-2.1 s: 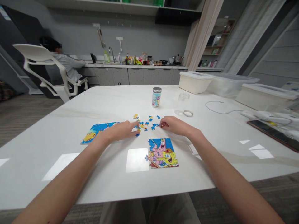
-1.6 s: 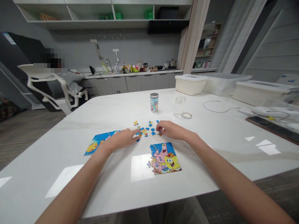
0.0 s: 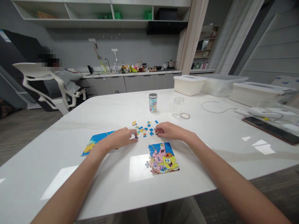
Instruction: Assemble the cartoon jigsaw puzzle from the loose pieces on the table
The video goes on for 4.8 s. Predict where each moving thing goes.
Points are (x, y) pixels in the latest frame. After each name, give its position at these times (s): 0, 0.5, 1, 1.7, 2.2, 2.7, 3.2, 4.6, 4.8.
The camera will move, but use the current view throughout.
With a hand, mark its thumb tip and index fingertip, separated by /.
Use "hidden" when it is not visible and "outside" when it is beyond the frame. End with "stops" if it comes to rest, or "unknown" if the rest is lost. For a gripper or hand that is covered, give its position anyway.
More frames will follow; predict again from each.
cartoon reference picture sheet: (100, 142) (100, 142) (100, 142) (100, 142) (100, 142) (100, 142) (100, 142) (131, 142) (138, 135)
left hand: (138, 140)/(136, 138) (137, 141)/(135, 139) (140, 139)/(136, 139) (139, 139)/(137, 137) (139, 139)/(138, 137) (140, 140)/(138, 136) (133, 129)/(131, 126) (132, 132)/(132, 127) (129, 125)/(131, 124)
right hand: (160, 135)/(156, 134) (161, 134)/(156, 135) (161, 134)/(157, 135) (161, 133)/(159, 134) (175, 136)/(171, 134) (171, 133)/(165, 133) (165, 131)/(162, 133) (138, 136)/(137, 132) (147, 127)/(147, 126)

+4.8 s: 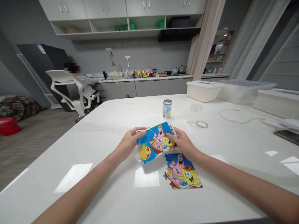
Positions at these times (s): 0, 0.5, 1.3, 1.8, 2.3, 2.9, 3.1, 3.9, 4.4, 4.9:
cartoon reference picture sheet: (156, 142) (158, 135) (155, 135) (156, 132) (154, 134) (152, 142) (157, 147) (151, 154) (143, 155) (136, 161)
left hand: (147, 132)/(147, 130) (154, 140)/(156, 135) (150, 135)/(152, 133) (150, 135)/(148, 136) (146, 138)/(139, 119) (152, 157)/(153, 128) (155, 164)/(157, 131) (152, 150)/(149, 149) (143, 149)/(142, 149) (133, 154)/(139, 149)
right hand: (164, 134)/(164, 133) (168, 135)/(166, 128) (168, 133)/(163, 135) (170, 132)/(167, 129) (167, 135)/(168, 133) (163, 141)/(163, 136) (162, 144)/(162, 137) (162, 147)/(164, 144) (165, 142)/(166, 133) (166, 147)/(160, 145)

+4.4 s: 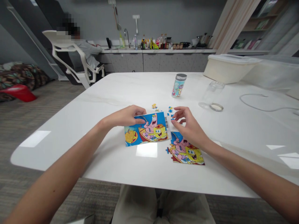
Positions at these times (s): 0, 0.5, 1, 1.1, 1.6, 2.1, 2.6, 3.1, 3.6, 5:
cartoon reference picture sheet: (147, 129) (138, 134) (133, 132) stops
blue jigsaw piece: (160, 122) (160, 122) (164, 121) (165, 122) (165, 124) (165, 123) (169, 124) (170, 123) (170, 122) (171, 125)
left hand: (147, 123)/(145, 123) (136, 127)/(142, 124) (137, 127)/(141, 121) (136, 127)/(139, 121) (134, 126)/(135, 122) stops
right hand: (172, 119)/(174, 110) (172, 124)/(165, 122) (169, 130)/(162, 127) (169, 130)/(163, 127) (170, 128)/(163, 127) (170, 127)/(163, 127) (171, 125)/(167, 124) (175, 123)/(170, 124) (173, 122)/(168, 123) (175, 125)/(170, 124)

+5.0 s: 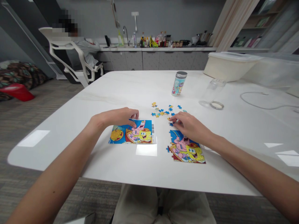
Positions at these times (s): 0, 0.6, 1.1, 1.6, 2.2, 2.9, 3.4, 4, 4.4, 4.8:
blue jigsaw piece: (171, 124) (173, 125) (172, 125) (170, 124) (166, 126) (165, 127) (164, 129) (164, 129) (164, 130) (161, 132)
left hand: (134, 125)/(135, 121) (134, 125)/(135, 121) (136, 121)/(136, 121) (140, 115)/(130, 121) (139, 120)/(128, 122) (161, 130)/(161, 124) (162, 134)/(160, 125) (160, 130)/(162, 125) (160, 131)/(161, 125) (157, 133)/(159, 127)
right hand: (175, 123)/(170, 123) (177, 124)/(173, 126) (175, 124)/(172, 126) (173, 123)/(171, 125) (167, 125)/(167, 125) (166, 130)/(166, 127) (164, 134)/(165, 125) (166, 129)/(166, 125) (165, 129)/(166, 124) (171, 119)/(173, 116)

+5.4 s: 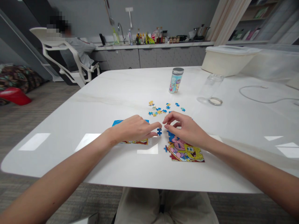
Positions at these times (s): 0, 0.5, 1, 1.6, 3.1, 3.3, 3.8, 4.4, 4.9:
blue jigsaw piece: (191, 119) (191, 119) hidden hidden (189, 117) (188, 118) (182, 118) (179, 120) (176, 121)
yellow, red and blue jigsaw piece: (167, 117) (167, 117) (167, 117) (179, 120) stops
left hand: (155, 134)/(155, 127) (156, 133)/(157, 128) (154, 132)/(158, 128) (153, 133)/(156, 129) (154, 135)/(153, 130) (153, 134)/(154, 130) (153, 134)/(155, 131) (152, 133)/(153, 130) (149, 129)/(149, 131)
right hand: (164, 126)/(165, 125) (164, 129)/(166, 127) (174, 117)/(173, 116) (180, 115)/(179, 116) (191, 119)/(189, 118) (191, 118)/(188, 119) (185, 118)/(181, 117) (181, 121)/(180, 120) (178, 126)/(175, 121)

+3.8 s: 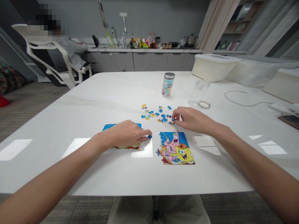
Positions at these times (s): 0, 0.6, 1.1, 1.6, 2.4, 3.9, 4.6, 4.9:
blue jigsaw piece: (173, 121) (170, 124) (167, 125) (166, 125) (165, 129) (159, 139) (159, 143) (159, 144)
left hand: (145, 138)/(148, 134) (145, 137)/(146, 133) (141, 133)/(141, 134) (142, 134)/(140, 136) (143, 134)/(143, 134) (154, 142)/(155, 135) (150, 141)/(153, 140) (150, 140)/(153, 141)
right hand: (177, 121)/(173, 120) (173, 124)/(171, 123) (169, 129)/(166, 124) (168, 128)/(165, 124) (167, 132)/(165, 129) (163, 142)/(159, 138) (163, 136)/(161, 137) (163, 136)/(162, 138)

